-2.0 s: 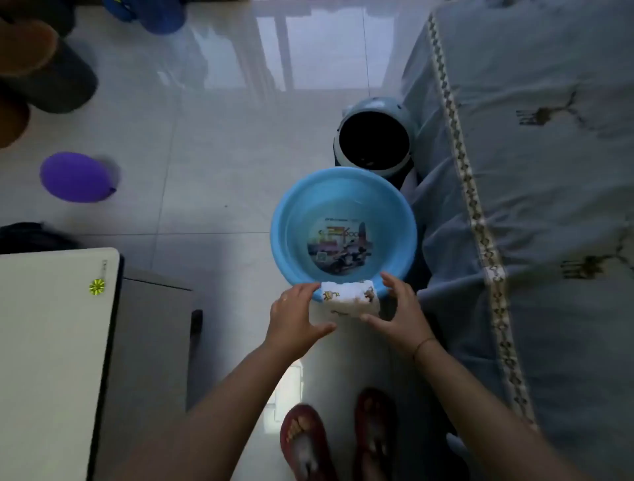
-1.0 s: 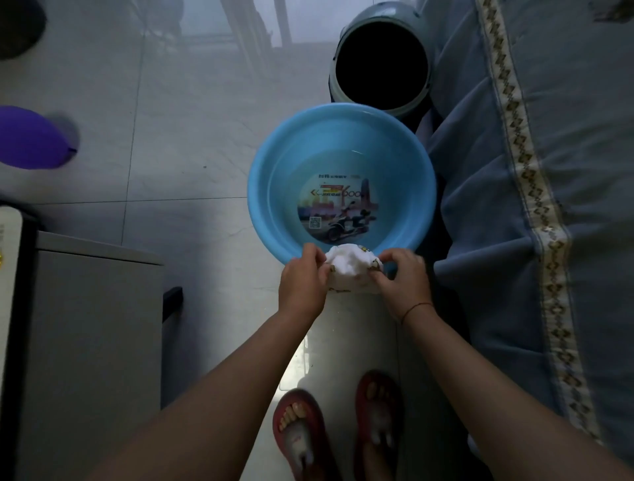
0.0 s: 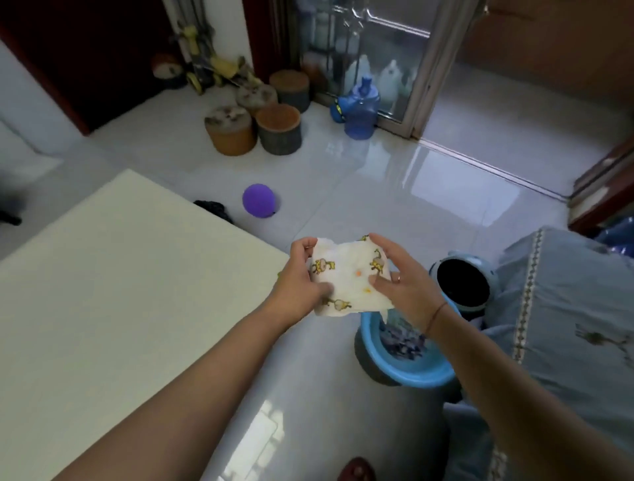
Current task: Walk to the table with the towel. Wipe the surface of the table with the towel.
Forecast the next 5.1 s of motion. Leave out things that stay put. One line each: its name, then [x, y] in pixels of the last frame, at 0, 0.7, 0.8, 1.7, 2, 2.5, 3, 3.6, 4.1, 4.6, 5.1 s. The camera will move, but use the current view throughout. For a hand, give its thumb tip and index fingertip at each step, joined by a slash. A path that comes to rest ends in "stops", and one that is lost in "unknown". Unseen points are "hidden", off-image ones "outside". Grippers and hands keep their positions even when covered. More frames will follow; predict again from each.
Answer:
white towel with yellow cartoon print: [349, 278] outside outside hidden hidden hidden hidden outside outside outside outside
left hand: [330, 289]/[321, 243] outside outside unknown
right hand: [370, 275]/[367, 237] outside outside unknown

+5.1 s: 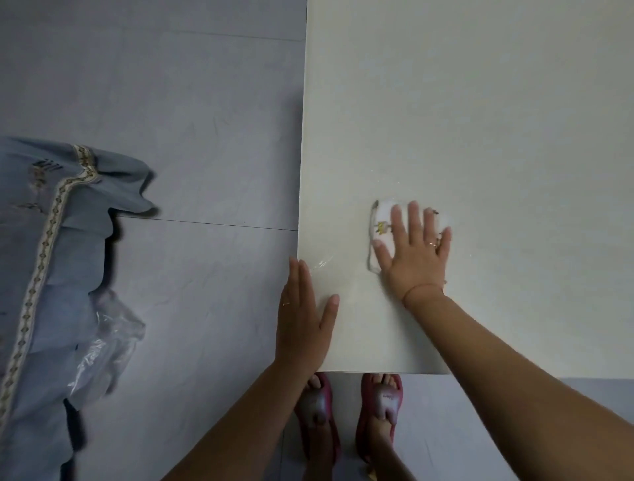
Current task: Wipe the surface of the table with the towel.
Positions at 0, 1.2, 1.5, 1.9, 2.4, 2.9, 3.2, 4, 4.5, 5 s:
white towel with yellow cartoon print: [408, 239] [345, 198] [385, 168] [397, 153] [377, 149] [397, 126] [394, 109] [342, 93] [340, 80] [356, 51]
left hand: [335, 293]/[301, 259] [339, 238]/[300, 207] [342, 237]/[298, 205] [342, 236]/[298, 204] [341, 237]/[300, 207] [337, 179]/[306, 152] [338, 138]/[316, 111] [344, 142]/[315, 119] [346, 132]/[317, 107] [356, 88]/[326, 64]
right hand: [379, 241]/[398, 208] [312, 209]/[322, 171] [351, 167]/[374, 135] [366, 154]/[386, 122] [350, 151]/[365, 119] [366, 124]/[389, 96] [369, 120]/[377, 85] [314, 102]/[320, 70] [314, 88]/[320, 55] [333, 50]/[343, 24]

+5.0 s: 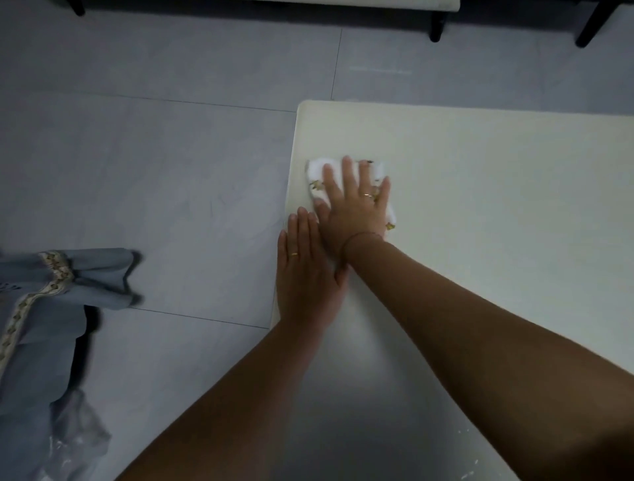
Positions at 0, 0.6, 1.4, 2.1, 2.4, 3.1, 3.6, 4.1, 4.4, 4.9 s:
white towel with yellow cartoon print: [350, 194] [330, 169] [379, 122] [412, 134] [429, 151] [406, 202] [414, 253] [406, 293] [443, 295] [460, 317]
left hand: [344, 252]/[309, 216] [344, 251]/[306, 214] [344, 253]/[307, 216] [344, 254]/[306, 216] [344, 252]/[307, 215] [343, 251]/[306, 215] [356, 269]/[319, 234] [372, 341]/[346, 295] [370, 340]/[345, 294] [369, 344]/[342, 299]
right hand: [321, 195]/[334, 161] [299, 184]/[306, 146] [344, 118]/[368, 92] [375, 128]/[399, 100] [394, 153]/[406, 119] [369, 199]/[398, 167] [378, 250]/[401, 214] [376, 296]/[383, 257] [410, 285]/[436, 252] [426, 308]/[456, 275]

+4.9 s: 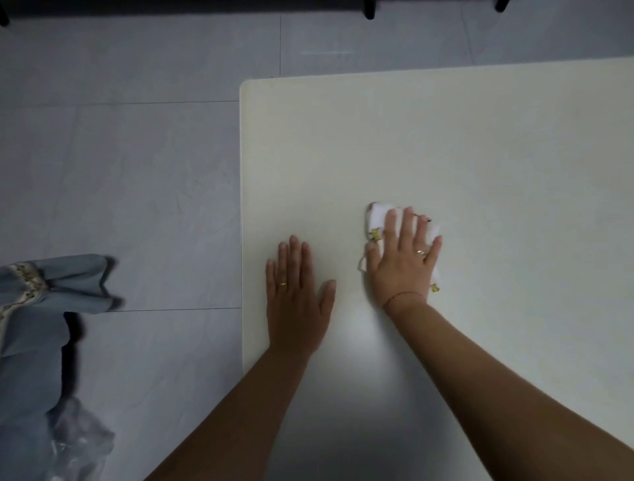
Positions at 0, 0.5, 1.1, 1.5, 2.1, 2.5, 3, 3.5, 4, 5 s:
white towel with yellow cartoon print: [401, 246] [409, 288] [374, 358] [411, 366] [390, 458] outside outside outside [448, 475] [479, 371]
left hand: [327, 278]/[300, 246] [325, 324]/[298, 290] [322, 326]/[299, 288] [326, 380]/[305, 338] [337, 416]/[310, 373] [333, 418]/[308, 372] [380, 450]/[362, 399] [386, 448]/[359, 399] [386, 448]/[357, 400] [409, 362]/[382, 320]
right hand: [373, 244]/[394, 212] [379, 283]/[399, 251] [347, 361]/[360, 320] [380, 365]/[396, 324] [360, 478]/[359, 423] outside/[363, 457] outside/[403, 470] outside/[455, 450] [416, 477]/[428, 423] [445, 374]/[457, 330]

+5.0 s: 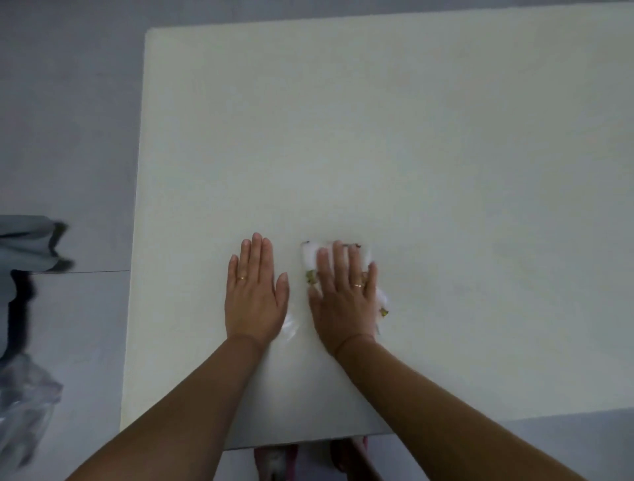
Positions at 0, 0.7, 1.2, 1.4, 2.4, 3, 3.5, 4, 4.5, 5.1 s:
white towel with yellow cartoon print: [344, 282] [333, 248] [322, 228] [356, 207] [349, 170] [311, 167] [311, 149] [310, 129] [303, 108] [307, 86]
left hand: [280, 274]/[261, 241] [280, 273]/[262, 242] [277, 274]/[263, 243] [278, 274]/[263, 242] [276, 192]/[262, 166] [274, 191]/[262, 165] [275, 186]/[261, 161] [277, 138]/[257, 116] [278, 140]/[257, 116] [284, 122]/[266, 100]
right hand: [313, 285]/[327, 247] [315, 263]/[312, 229] [305, 242]/[300, 211] [328, 204]/[348, 174] [321, 168]/[342, 140] [286, 170]/[297, 137] [287, 153]/[295, 121] [287, 131]/[296, 99] [282, 116]/[287, 84] [292, 95]/[287, 69]

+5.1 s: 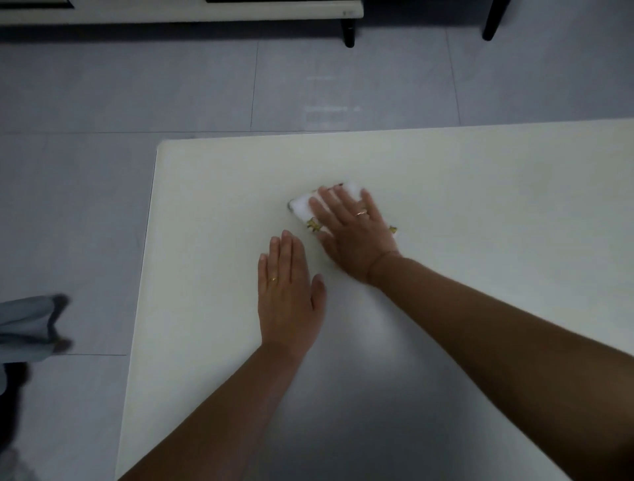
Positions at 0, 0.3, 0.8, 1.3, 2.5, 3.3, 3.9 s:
white towel with yellow cartoon print: [342, 218] [362, 197] [347, 173] [413, 161] [405, 191] [467, 220] [452, 276]
left hand: [314, 275]/[292, 240] [320, 234]/[294, 202] [323, 235]/[295, 202] [323, 235]/[293, 202] [389, 259]/[359, 224] [388, 261]/[357, 225] [401, 320]/[365, 284]
right hand: [323, 230]/[319, 196] [334, 194]/[346, 162] [318, 169]/[334, 140] [387, 154]/[405, 129] [382, 199]/[385, 166] [438, 219]/[454, 188] [415, 279]/[437, 238]

